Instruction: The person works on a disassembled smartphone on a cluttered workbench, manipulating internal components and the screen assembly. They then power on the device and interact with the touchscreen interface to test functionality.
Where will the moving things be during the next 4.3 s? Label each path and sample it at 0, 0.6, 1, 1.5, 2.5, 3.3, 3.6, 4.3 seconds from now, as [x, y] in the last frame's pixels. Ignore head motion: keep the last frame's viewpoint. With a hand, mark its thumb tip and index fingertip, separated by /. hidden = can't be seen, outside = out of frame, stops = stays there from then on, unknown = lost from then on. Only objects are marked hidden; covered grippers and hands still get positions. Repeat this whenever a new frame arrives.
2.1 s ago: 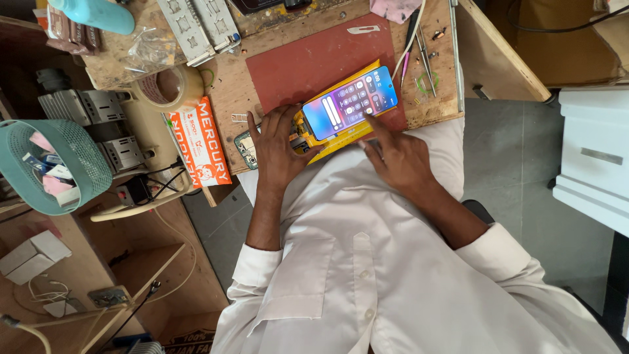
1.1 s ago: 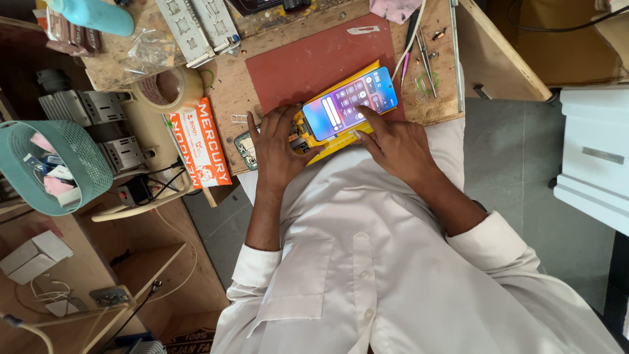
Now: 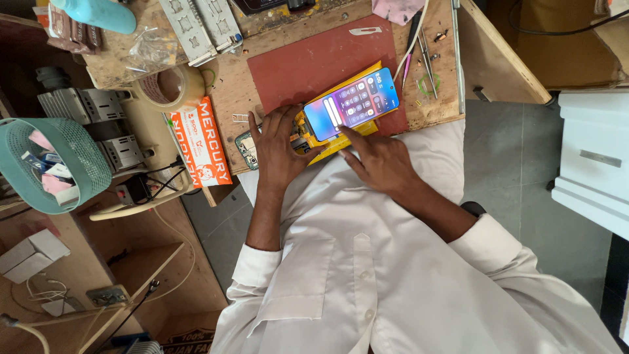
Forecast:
right hand: [343, 153]/[343, 125] [327, 170]/[320, 133] [348, 152]/[350, 117] [326, 165]/[323, 125] [332, 165]/[327, 130] [413, 87]/[409, 75] [412, 86]/[404, 75] [406, 93]/[401, 80]

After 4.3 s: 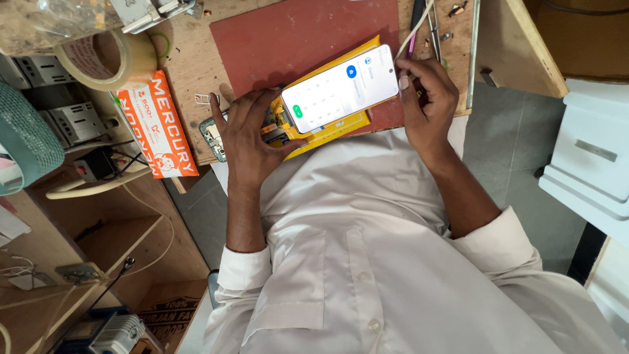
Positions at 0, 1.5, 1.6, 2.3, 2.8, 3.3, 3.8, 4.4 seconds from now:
right hand: [405, 76]/[401, 59] [353, 148]/[366, 103] [354, 150]/[364, 104] [385, 130]/[405, 83] [391, 124]/[409, 83] [383, 131]/[395, 91] [371, 140]/[376, 96] [395, 113]/[406, 110]

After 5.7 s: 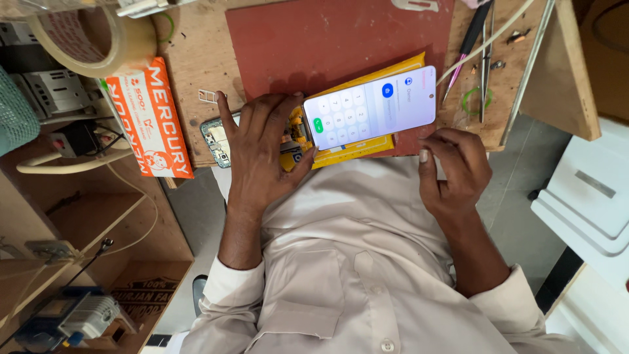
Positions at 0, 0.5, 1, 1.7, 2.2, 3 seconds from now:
left hand: [318, 149]/[297, 96] [321, 165]/[287, 94] [328, 152]/[299, 93] stops
right hand: [424, 146]/[425, 138] [400, 152]/[400, 136] [374, 159]/[377, 129] [363, 153]/[367, 114] [361, 144]/[365, 100] [380, 159]/[391, 118]

